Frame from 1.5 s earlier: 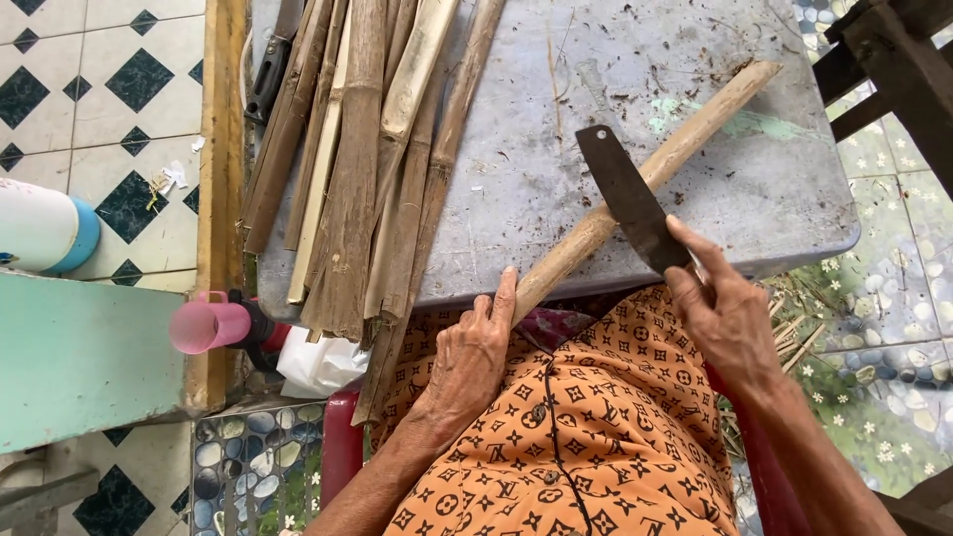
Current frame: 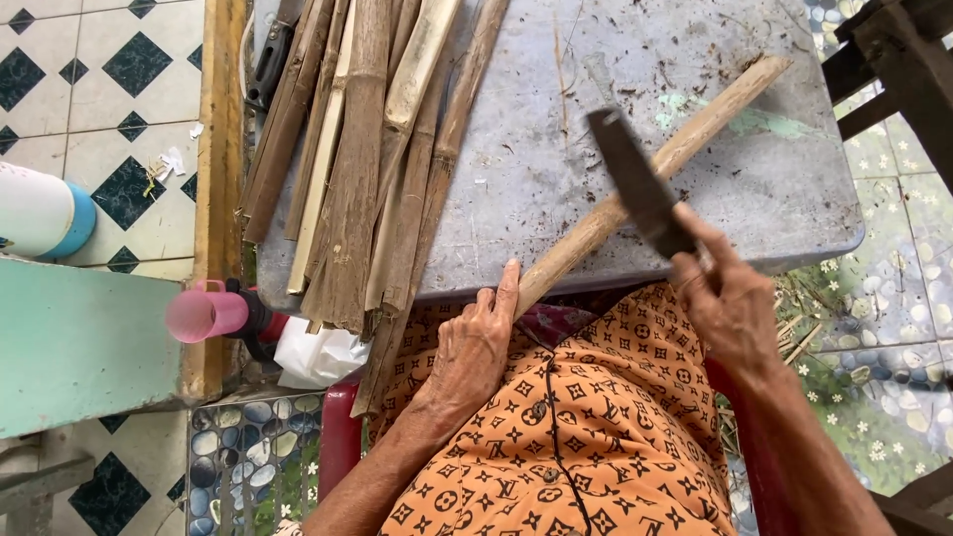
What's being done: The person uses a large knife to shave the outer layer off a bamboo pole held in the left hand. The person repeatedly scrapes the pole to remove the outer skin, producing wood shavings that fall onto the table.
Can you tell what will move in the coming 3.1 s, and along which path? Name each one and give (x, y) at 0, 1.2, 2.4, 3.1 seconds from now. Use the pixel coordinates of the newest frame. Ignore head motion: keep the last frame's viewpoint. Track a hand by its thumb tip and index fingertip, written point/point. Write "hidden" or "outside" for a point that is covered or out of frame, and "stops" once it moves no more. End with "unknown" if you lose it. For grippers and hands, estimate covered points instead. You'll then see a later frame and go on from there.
large dark knife: (643, 189) (604, 219) (660, 177) (643, 191)
right hand: (673, 270)/(675, 222) (659, 284)/(658, 236) (685, 263)/(689, 215) (692, 259)/(702, 206)

